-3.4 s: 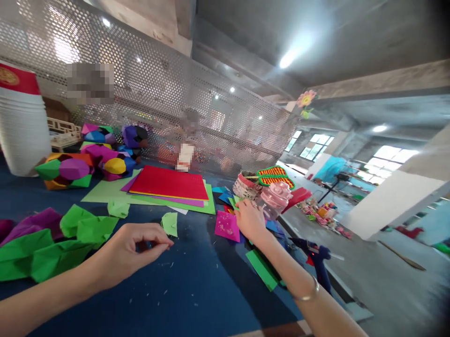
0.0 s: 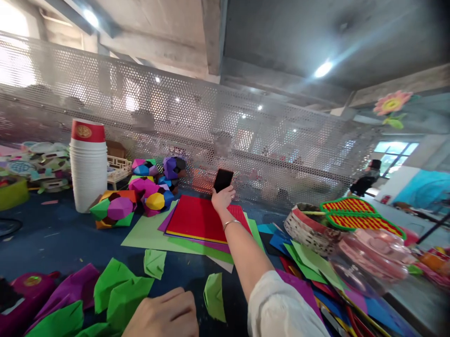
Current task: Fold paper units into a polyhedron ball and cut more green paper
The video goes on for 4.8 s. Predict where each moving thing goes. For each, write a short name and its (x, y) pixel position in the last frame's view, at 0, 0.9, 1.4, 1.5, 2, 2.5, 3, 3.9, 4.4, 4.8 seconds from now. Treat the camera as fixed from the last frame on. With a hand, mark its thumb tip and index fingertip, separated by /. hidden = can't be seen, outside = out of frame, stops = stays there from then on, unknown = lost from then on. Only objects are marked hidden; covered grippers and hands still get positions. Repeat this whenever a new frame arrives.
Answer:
right hand: (217, 190)/(224, 188) (233, 182)/(238, 186) (238, 193)/(242, 190) (237, 197)/(240, 194) (221, 279)/(212, 276) (226, 331)/(213, 321) outside/(210, 316) outside/(207, 315) outside/(212, 310) outside/(207, 315)

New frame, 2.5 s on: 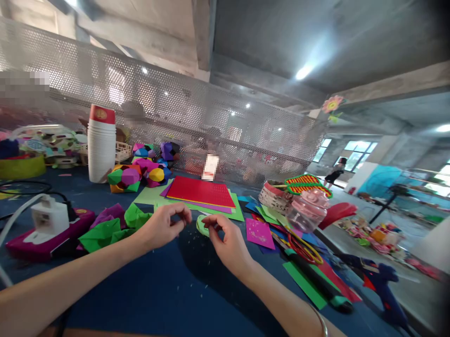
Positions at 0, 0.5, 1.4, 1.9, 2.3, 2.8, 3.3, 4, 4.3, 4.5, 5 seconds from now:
left hand: (186, 224)/(188, 225) (198, 235)/(199, 233) (202, 246)/(190, 249) (199, 228)/(197, 230) (197, 231)/(189, 236) (205, 237)/(200, 246) (202, 233)/(185, 250) (208, 255)/(197, 267) (207, 238)/(197, 249) (202, 236)/(193, 245) (206, 242)/(195, 251)
right hand: (210, 227)/(202, 223) (199, 228)/(201, 221) (194, 235)/(199, 222) (200, 228)/(202, 221) (198, 233)/(199, 222) (198, 231)/(198, 224) (211, 219)/(200, 224) (205, 230)/(191, 239) (205, 225)/(200, 228) (193, 235)/(199, 237) (197, 242)/(205, 245)

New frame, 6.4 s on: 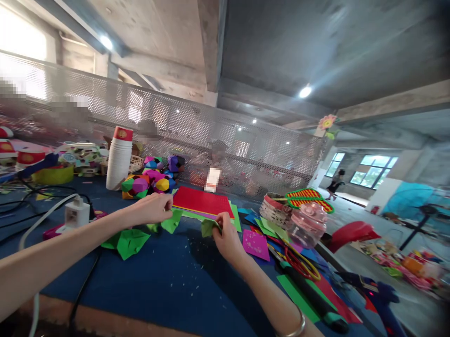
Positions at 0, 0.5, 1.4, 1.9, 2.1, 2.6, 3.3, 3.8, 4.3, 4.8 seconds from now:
pale green folded paper unit: (208, 227) (218, 221) (216, 224) (213, 224) (216, 219) (216, 220) (213, 219) stops
bright green folded paper unit: (172, 222) (196, 214) (185, 202) (194, 211) (196, 215) (199, 220) (198, 219) (198, 219) (200, 221) (202, 224)
left hand: (169, 213)/(167, 211) (198, 217)/(200, 206) (185, 192)/(195, 197) (201, 210)/(199, 210) (204, 219)/(203, 207) (209, 226)/(209, 215) (209, 220)/(209, 214) (207, 220)/(208, 213) (207, 223)/(209, 214) (209, 228)/(212, 216)
right hand: (215, 228)/(217, 223) (218, 225)/(215, 215) (214, 221)/(214, 218) (214, 213)/(210, 218) (214, 217)/(214, 215) (218, 226)/(215, 210) (226, 232)/(211, 210) (223, 232)/(209, 212) (221, 234)/(210, 208) (217, 237)/(212, 208)

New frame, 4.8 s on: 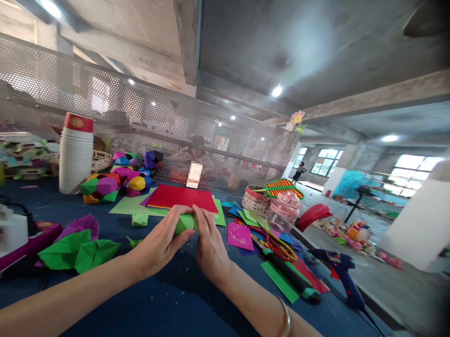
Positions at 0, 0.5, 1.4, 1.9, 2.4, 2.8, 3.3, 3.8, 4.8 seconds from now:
pale green folded paper unit: (196, 218) (197, 218) (196, 229) (195, 231) (194, 229) (190, 229) (193, 228) (160, 179) (166, 194)
bright green folded paper unit: (184, 224) (178, 216) (184, 229) (184, 232) (181, 232) (177, 230) (183, 234) (161, 197) (161, 214)
bright green folded paper unit: (134, 242) (134, 242) (134, 242) (134, 242) (134, 242) (134, 242) (134, 242) (134, 242) (184, 208)
left hand: (192, 228)/(196, 214) (185, 218)/(186, 204) (187, 237)/(196, 217) (189, 238)/(201, 219) (191, 237)/(199, 217) (190, 239)/(202, 213) (190, 244)/(200, 214) (160, 178)/(164, 178) (173, 194)/(175, 189)
right hand: (201, 236)/(196, 205) (199, 220)/(205, 202) (203, 216)/(188, 213) (201, 219)/(188, 215) (198, 217)/(186, 216) (198, 216)/(193, 215) (201, 213)/(198, 211) (189, 228)/(186, 223) (196, 208)/(200, 197)

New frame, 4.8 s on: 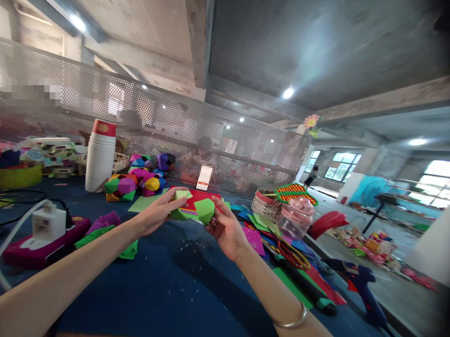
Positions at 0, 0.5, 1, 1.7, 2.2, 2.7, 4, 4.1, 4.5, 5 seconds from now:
pale green folded paper unit: (182, 196) (186, 201) (188, 205) (189, 204) (190, 207) (190, 209) (164, 169) (162, 167) (167, 175) (179, 194)
bright green folded paper unit: (177, 214) (179, 216) (182, 219) (184, 221) (185, 224) (185, 226) (168, 189) (167, 189) (172, 195) (180, 214)
bright green folded paper unit: (204, 211) (206, 211) (205, 210) (202, 212) (202, 214) (200, 216) (179, 172) (179, 172) (183, 178) (192, 198)
dark green folded paper unit: (93, 237) (93, 237) (93, 237) (93, 237) (93, 237) (93, 237) hidden hidden (178, 223) (194, 235)
dark green folded paper unit: (129, 251) (129, 251) (129, 251) (129, 251) (129, 251) (129, 251) (129, 251) (125, 240) (154, 250) (154, 250)
purple folded paper unit: (109, 220) (109, 220) (109, 220) (109, 220) (109, 220) (109, 220) hidden hidden hidden (187, 229)
left hand: (189, 197)/(190, 191) (193, 205)/(193, 196) (194, 208)/(195, 200) (195, 207)/(195, 200) (195, 210)/(196, 203) (195, 211)/(195, 204) (169, 168)/(170, 161) (168, 168)/(170, 161) (174, 174)/(175, 169) (186, 194)/(186, 198)
right hand: (211, 210)/(213, 199) (205, 215)/(212, 205) (203, 215)/(209, 201) (200, 215)/(203, 199) (198, 218)/(198, 201) (197, 220)/(197, 204) unknown

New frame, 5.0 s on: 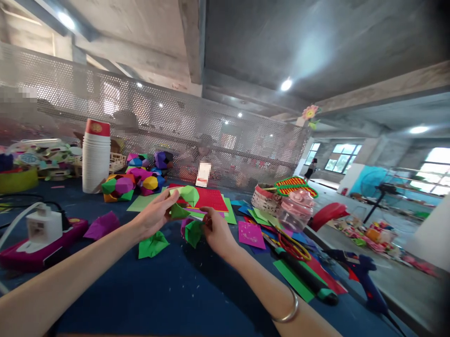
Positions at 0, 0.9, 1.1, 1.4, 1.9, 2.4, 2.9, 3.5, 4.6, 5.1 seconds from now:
pale green folded paper unit: (176, 192) (174, 195) (176, 198) (179, 202) (178, 202) (179, 203) hidden hidden hidden hidden
bright green folded paper unit: (179, 212) (177, 211) (180, 212) (184, 217) (184, 218) (185, 218) (186, 216) (183, 220) (182, 219) (187, 219)
dark green folded paper unit: (193, 232) (208, 207) (209, 201) (202, 205) (197, 208) (200, 205) (202, 203) (193, 210) (192, 209) (202, 212)
purple folded paper unit: (185, 227) (197, 227) (197, 227) (197, 227) (197, 227) (197, 227) (197, 227) (197, 227) hidden hidden
left hand: (184, 191)/(183, 195) (180, 190)/(185, 195) (183, 199)/(188, 199) (187, 202)/(193, 204) (186, 202)/(194, 205) (187, 204)/(194, 206) (186, 203)/(196, 204) (184, 200)/(194, 201) (182, 192)/(190, 197) (191, 197)/(188, 193)
right hand: (204, 228)/(197, 212) (212, 205)/(216, 204) (214, 205)/(218, 193) (207, 211)/(213, 204) (204, 213)/(204, 197) (207, 212)/(208, 193) (207, 212)/(211, 192) (200, 220)/(197, 200) (191, 227)/(204, 198) (196, 217)/(205, 206)

